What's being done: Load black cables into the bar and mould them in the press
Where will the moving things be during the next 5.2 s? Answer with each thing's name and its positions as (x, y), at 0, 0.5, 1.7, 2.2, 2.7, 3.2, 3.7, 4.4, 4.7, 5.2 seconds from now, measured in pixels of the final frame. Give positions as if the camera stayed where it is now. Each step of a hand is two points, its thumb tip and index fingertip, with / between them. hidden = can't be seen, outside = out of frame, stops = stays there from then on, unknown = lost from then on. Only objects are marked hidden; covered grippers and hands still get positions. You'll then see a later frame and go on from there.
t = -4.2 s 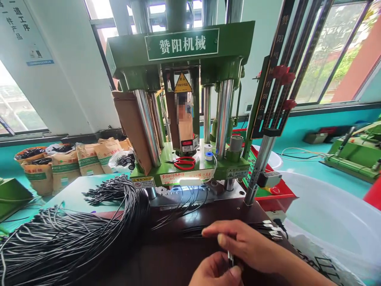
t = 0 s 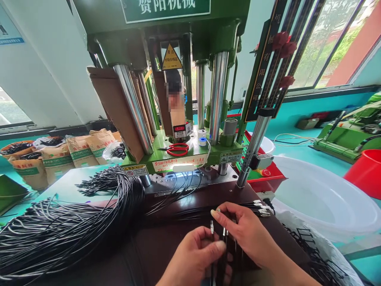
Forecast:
slotted metal bar: (176, 191) (176, 191) (224, 200) (228, 214) (224, 216) (224, 218) (233, 225) (227, 222) stops
bunch of black cables with metal plugs: (219, 245) (210, 236) (206, 243) (218, 234) (219, 235) (218, 236) (206, 232) (216, 236) stops
left hand: (227, 242)/(220, 242) (220, 227)/(219, 231) (212, 234)/(209, 237) (235, 234)/(225, 238) (238, 237)/(226, 241) (236, 234)/(228, 246) (218, 227)/(213, 227) (235, 241)/(228, 244) (233, 238)/(226, 241) (230, 235)/(224, 238)
right hand: (214, 213)/(219, 224) (212, 213)/(218, 228) (237, 215)/(228, 203) (232, 211)/(219, 210) (229, 213)/(216, 210) (227, 216)/(216, 210) (236, 217)/(225, 213) (232, 219)/(220, 217) (231, 220)/(220, 217) (231, 222)/(220, 217)

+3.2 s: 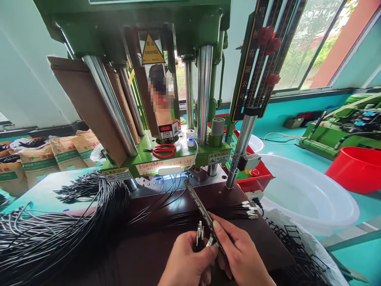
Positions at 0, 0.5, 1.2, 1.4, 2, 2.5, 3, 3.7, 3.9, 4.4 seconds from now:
slotted metal bar: (210, 225) (218, 232) (213, 229) (213, 229) (211, 230) (214, 229) (212, 229) (212, 231) stops
bunch of black cables with metal plugs: (203, 245) (191, 241) (201, 244) (201, 244) (200, 242) (194, 241) (195, 242) (187, 241) (191, 240) (195, 242)
left hand: (222, 241)/(214, 255) (203, 235)/(199, 235) (220, 250)/(213, 253) (218, 247)/(212, 250) (216, 244)/(210, 246) (206, 232)/(200, 239) (211, 234)/(202, 247) (193, 223)/(193, 229) (200, 227)/(196, 239) (200, 234)/(197, 245)
right hand: (213, 222)/(203, 215) (222, 224)/(212, 218) (217, 226)/(207, 222) (217, 226)/(207, 222) (217, 229)/(207, 222) (218, 228)/(209, 222) (217, 229)/(206, 224) (216, 229)/(206, 226) stops

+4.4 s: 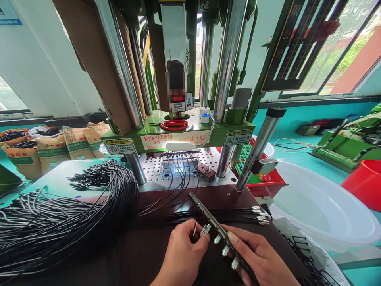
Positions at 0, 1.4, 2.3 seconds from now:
bunch of black cables with metal plugs: (204, 240) (207, 245) (212, 251)
left hand: (209, 233)/(205, 244) (204, 228)/(201, 234) (187, 227)/(186, 231)

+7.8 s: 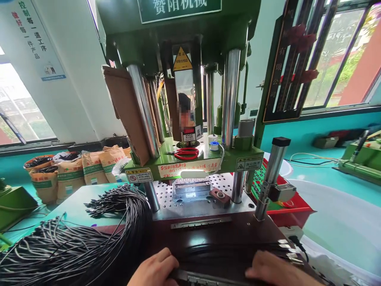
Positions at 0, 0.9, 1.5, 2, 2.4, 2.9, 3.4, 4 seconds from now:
slotted metal bar: (208, 280) (195, 210) (191, 186) (188, 186) (193, 187) stops

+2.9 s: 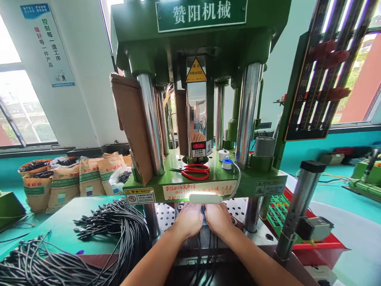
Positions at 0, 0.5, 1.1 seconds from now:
left hand: (200, 212)/(206, 205) (194, 214)/(196, 201) (193, 213)/(196, 203)
right hand: (205, 205)/(202, 203) (211, 207)/(210, 205) (207, 207)/(208, 204)

